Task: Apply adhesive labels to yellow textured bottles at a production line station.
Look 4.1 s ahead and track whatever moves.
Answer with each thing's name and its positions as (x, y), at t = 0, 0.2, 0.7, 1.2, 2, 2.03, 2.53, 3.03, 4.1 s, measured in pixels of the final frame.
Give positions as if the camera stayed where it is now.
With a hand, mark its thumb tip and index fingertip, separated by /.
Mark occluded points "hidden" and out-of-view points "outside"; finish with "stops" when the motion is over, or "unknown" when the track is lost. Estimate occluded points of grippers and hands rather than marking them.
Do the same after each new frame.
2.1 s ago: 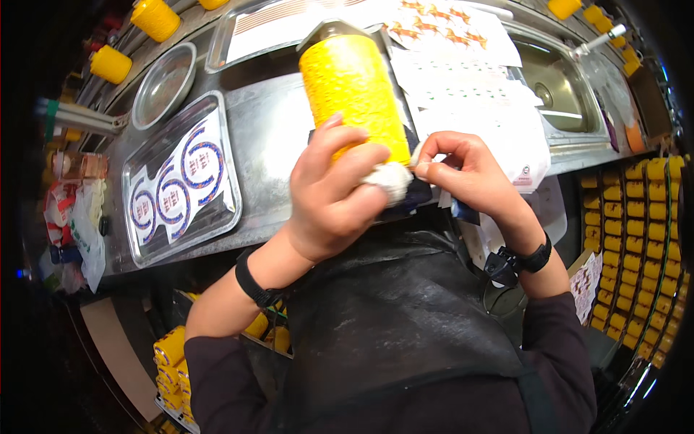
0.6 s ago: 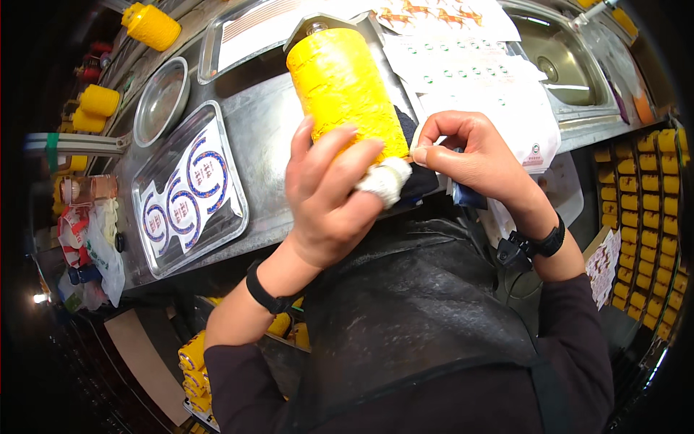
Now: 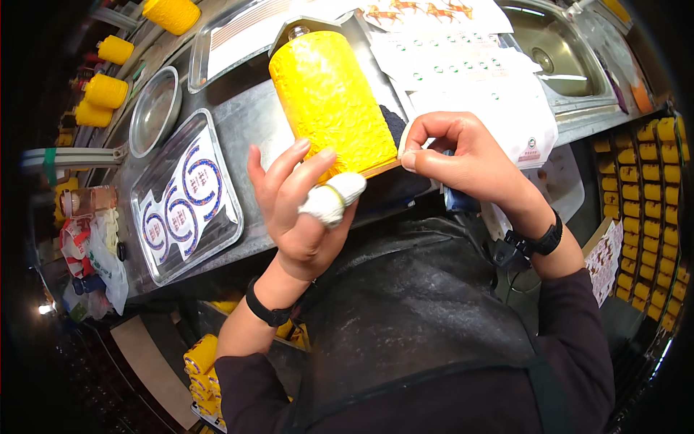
thin gold decal strip: (384, 167) (402, 157) (378, 168) (371, 170) (372, 171) (372, 171) (368, 176) (376, 172) (351, 181)
blue squeegee card: (460, 201) (458, 199) (457, 205) (450, 203) (447, 207) (447, 207) (441, 215) (422, 193) (438, 201)
left hand: (353, 184)/(340, 183) (376, 177)/(363, 183) (352, 186)/(337, 181) (359, 181)/(339, 177) (354, 184)/(337, 177) (353, 184)/(340, 178) (356, 177)/(330, 162) (351, 190)/(342, 183) (351, 181)/(297, 137)
right hand: (407, 158)/(413, 161) (407, 156)/(410, 159) (405, 160)/(408, 160) (396, 160)/(402, 160) (392, 163)/(399, 162) (393, 163)/(400, 161) (406, 165)/(404, 151) (382, 173)/(389, 133) (418, 174)/(406, 168)

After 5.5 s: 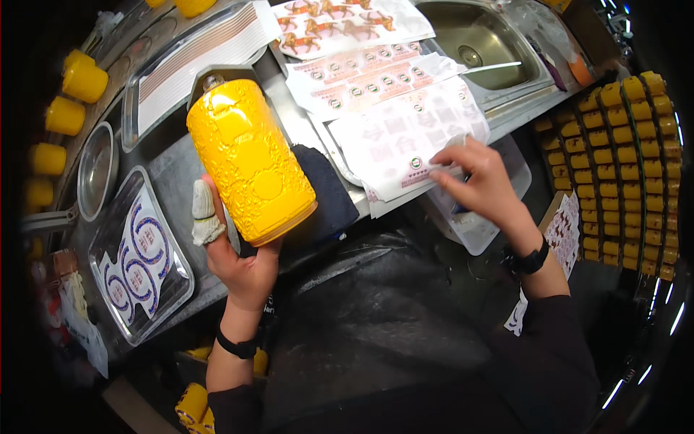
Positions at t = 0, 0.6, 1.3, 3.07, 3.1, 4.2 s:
translucent white cover sheet: (407, 136) (407, 136) (467, 81) hidden hidden hidden
blue squeegee card: (461, 204) hidden hidden (385, 161) (384, 160) (526, 193)
right hand: (440, 173)/(441, 160) (412, 181)/(414, 175) (546, 68)/(548, 65) (361, 132)/(364, 125) (360, 132)/(364, 126) (531, 167)/(534, 163)

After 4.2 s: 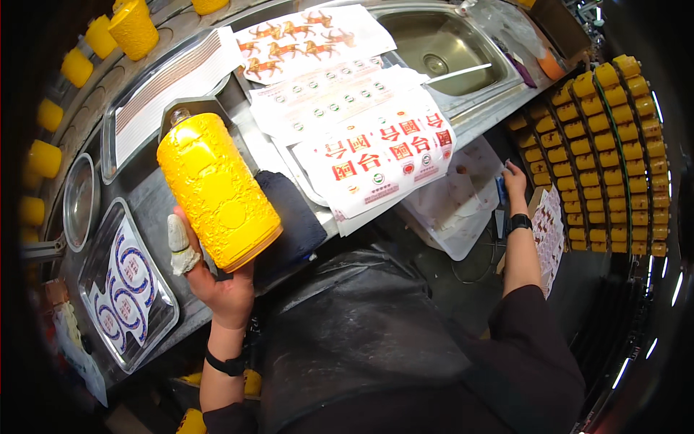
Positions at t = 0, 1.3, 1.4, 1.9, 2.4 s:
blue squeegee card: (501, 192) (464, 185) (472, 175) (444, 87) (464, 99)
small red character decal: (440, 130) (445, 130) (450, 129) (425, 77) (411, 65)
left hand: (251, 249)/(181, 217) (246, 246)/(180, 217) (248, 247)/(179, 217) (250, 244)/(180, 217) (277, 247)/(180, 193)
right hand: (504, 166)/(507, 162) (456, 143)/(456, 149) (466, 129)/(466, 133) (434, 68)/(442, 69) (432, 55)/(439, 56)

